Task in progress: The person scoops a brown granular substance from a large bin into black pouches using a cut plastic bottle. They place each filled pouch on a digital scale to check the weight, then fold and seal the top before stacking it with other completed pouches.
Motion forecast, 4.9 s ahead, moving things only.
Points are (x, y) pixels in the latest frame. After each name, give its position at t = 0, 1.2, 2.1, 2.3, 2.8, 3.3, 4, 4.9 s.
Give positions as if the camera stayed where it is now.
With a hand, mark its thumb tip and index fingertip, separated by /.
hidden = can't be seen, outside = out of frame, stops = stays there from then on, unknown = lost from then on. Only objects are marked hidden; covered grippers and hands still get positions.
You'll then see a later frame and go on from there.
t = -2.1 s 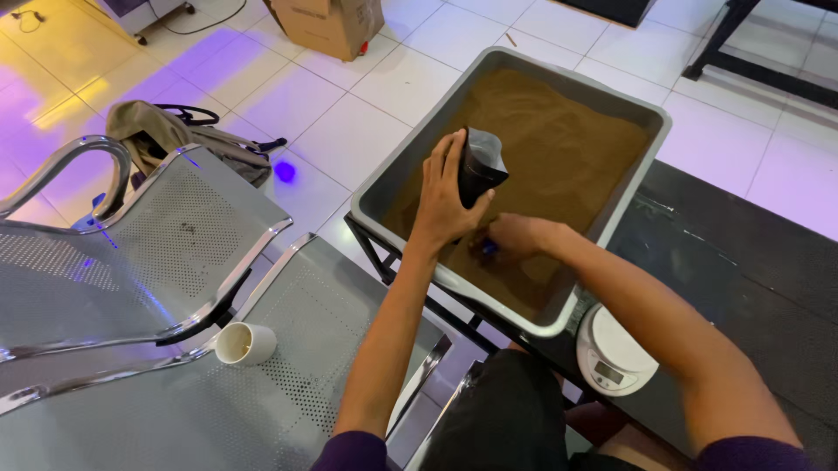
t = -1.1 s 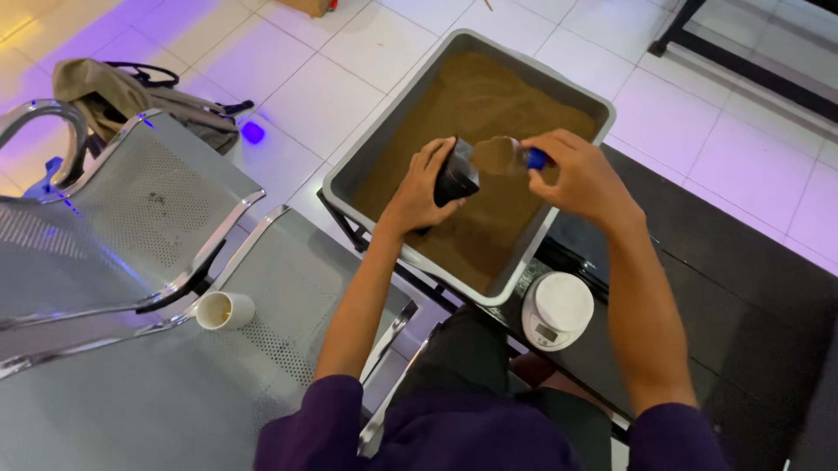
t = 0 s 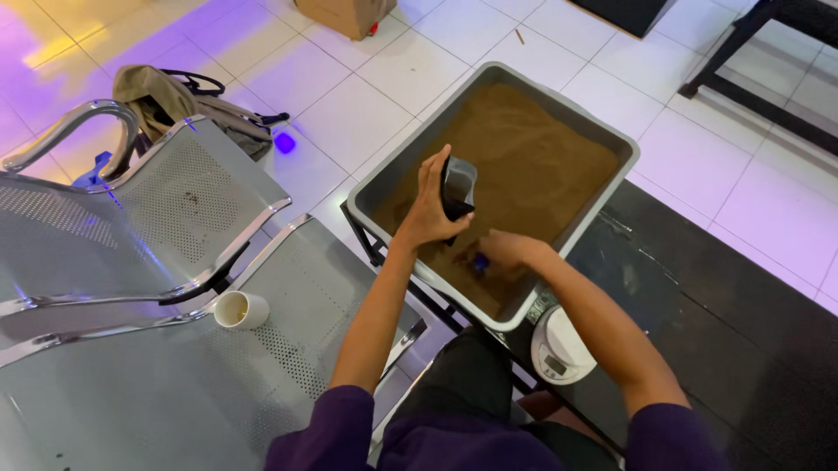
cut plastic bottle scoop with blue cap: (474, 260) (528, 175) (476, 250) stops
black stand-up pouch: (456, 194) (461, 197) (628, 246) (701, 315) (682, 386) (675, 390) (599, 323) (591, 324)
left hand: (470, 217)/(448, 146) (473, 225)/(459, 153) (660, 280)/(622, 183) (724, 364)/(716, 264) (665, 372)/(694, 347) (659, 366)/(669, 363) (574, 313)/(578, 305) (539, 315)/(546, 305)
right hand: (482, 274)/(467, 265) (551, 200)/(546, 172) (630, 278)/(627, 289) (693, 342)/(701, 345) (696, 411)/(714, 404) (693, 411)/(702, 408) (616, 347)/(622, 343) (622, 368)/(623, 364)

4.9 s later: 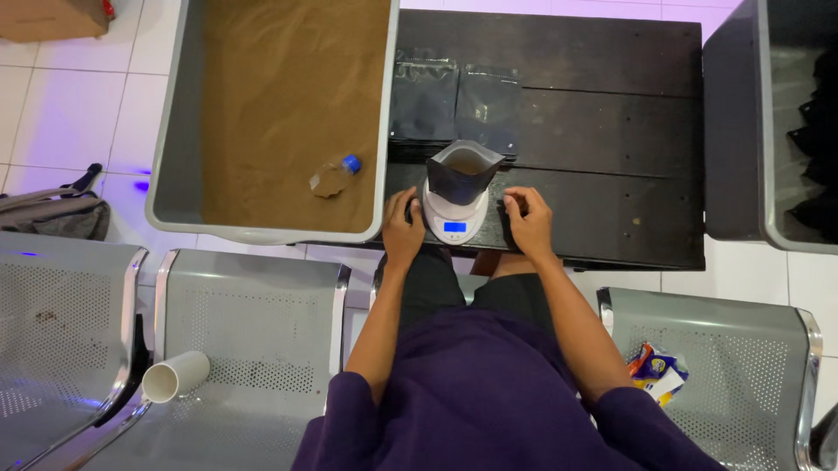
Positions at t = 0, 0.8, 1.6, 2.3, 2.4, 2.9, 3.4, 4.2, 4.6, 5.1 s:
black stand-up pouch: (461, 177) (463, 177) (401, 149) (387, 150) (387, 148) (407, 155) (464, 178) (463, 181) (463, 181) (518, 180)
left hand: (414, 200)/(414, 187) (433, 184)/(433, 177) (400, 171)/(403, 174) (394, 166)/(402, 170) (395, 169)/(402, 171) (397, 174)/(402, 175) (430, 190)/(430, 183) (411, 198)/(415, 190) (421, 197)/(413, 176) (486, 180)/(485, 175)
right hand: (508, 196)/(507, 192) (489, 180)/(489, 178) (426, 175)/(425, 125) (411, 170)/(399, 125) (414, 170)/(402, 125) (449, 162)/(445, 145) (489, 182)/(484, 174) (501, 195)/(497, 189) (503, 187)/(505, 169) (558, 170)/(552, 177)

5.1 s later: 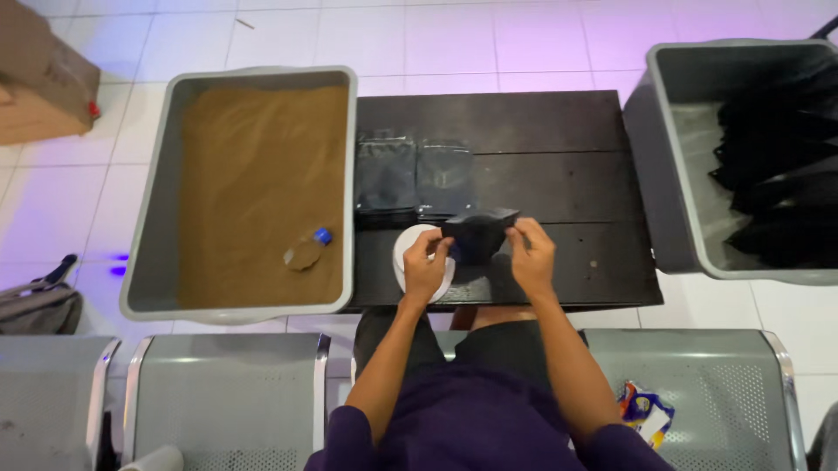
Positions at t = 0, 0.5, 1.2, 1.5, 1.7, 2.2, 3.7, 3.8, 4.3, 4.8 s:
black stand-up pouch: (478, 235) (518, 252) (518, 258) (519, 258) (518, 261) (517, 262) (668, 237) (723, 221) (758, 201) (767, 194)
left hand: (448, 238)/(446, 234) (515, 262)/(507, 233) (520, 251)/(523, 244) (521, 256)/(523, 244) (524, 254)/(522, 249) (513, 253)/(518, 247) (694, 248)/(724, 225) (749, 220)/(779, 205) (802, 180)/(807, 174) (824, 158)/(835, 157)
right hand: (510, 224)/(506, 231) (518, 259)/(539, 226) (516, 256)/(523, 246) (518, 260)/(524, 247) (518, 256)/(523, 251) (526, 256)/(525, 249) (656, 249)/(711, 228) (702, 239)/(765, 222) (742, 207)/(786, 184) (728, 199)/(786, 174)

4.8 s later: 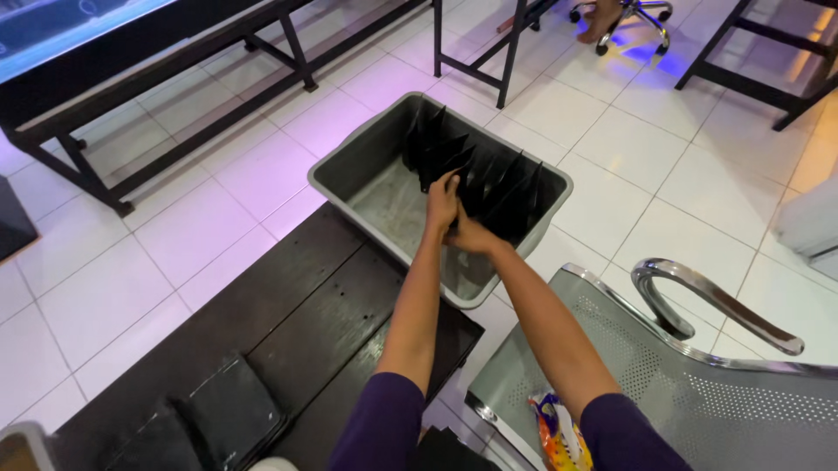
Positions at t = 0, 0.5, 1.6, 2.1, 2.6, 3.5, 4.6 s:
black stand-up pouch: hidden hidden (206, 437) (280, 454) outside outside (280, 449)
left hand: (455, 170)/(461, 163) (455, 207)/(440, 175) outside outside outside outside outside
right hand: (433, 238)/(450, 192) (439, 233)/(446, 214) (223, 461)/(230, 451) (318, 413)/(310, 431) outside outside (312, 467)/outside

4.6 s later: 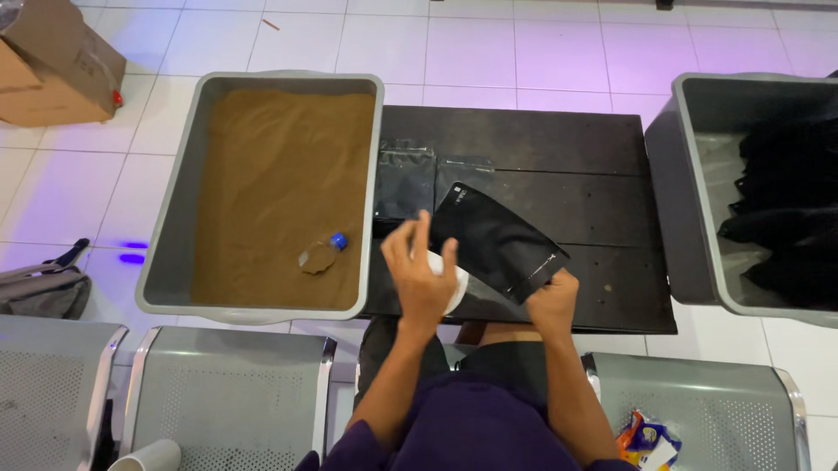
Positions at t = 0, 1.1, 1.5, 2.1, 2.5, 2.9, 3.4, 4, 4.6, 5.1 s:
cut plastic bottle scoop with blue cap: (321, 255) (321, 255) (321, 255) (321, 255) (321, 255) (310, 229) (310, 190) (313, 163) (256, 178) (317, 234)
black stand-up pouch: (499, 242) (502, 260) (505, 263) (389, 233) (229, 223) (223, 222) (228, 217) (244, 216) (262, 220) (246, 205)
left hand: (450, 240)/(426, 213) (440, 242)/(437, 246) (438, 247)/(440, 252) (412, 262)/(387, 223) (271, 228)/(169, 213) (254, 219)/(168, 209) (258, 215)/(172, 204) (275, 215)/(199, 188) (294, 227)/(229, 181) (271, 209)/(188, 191)
right hand: (522, 272)/(524, 278) (520, 276)/(529, 261) (532, 281)/(542, 259) (410, 255)/(409, 224) (340, 236)/(335, 218) (328, 229)/(331, 213) (320, 180)/(317, 178) (333, 167)/(319, 150) (295, 174)/(268, 166) (333, 238)/(336, 234)

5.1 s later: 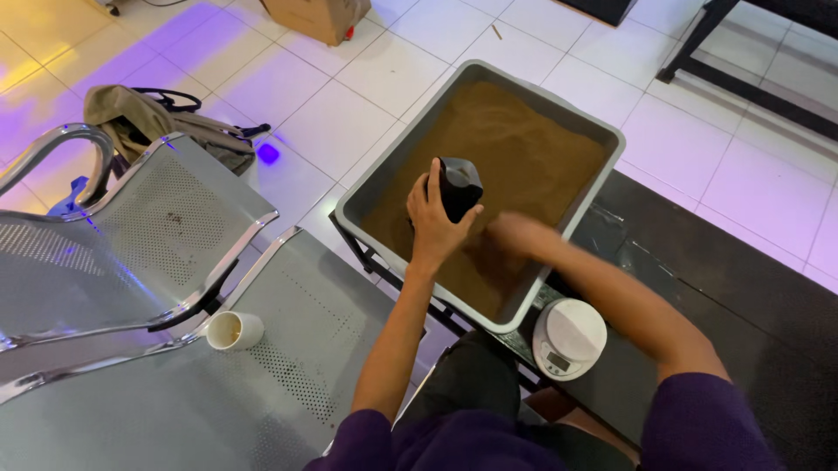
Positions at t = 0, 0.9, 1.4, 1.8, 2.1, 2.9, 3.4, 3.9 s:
cut plastic bottle scoop with blue cap: (484, 243) (529, 162) (509, 161) (471, 247) (480, 253) (488, 166) (492, 215) (484, 251)
left hand: (482, 209)/(434, 159) (490, 227)/(456, 166) (486, 226)/(453, 168) (479, 211)/(433, 160) (480, 212)/(433, 161) (485, 221)/(450, 164) (477, 208)/(434, 160) (474, 204)/(427, 159)
right hand: (492, 253)/(495, 251) (550, 175)/(540, 149) (529, 171)/(518, 152) (483, 245)/(482, 240) (480, 260)/(494, 250) (516, 174)/(506, 151) (521, 208)/(509, 198) (493, 256)/(485, 245)

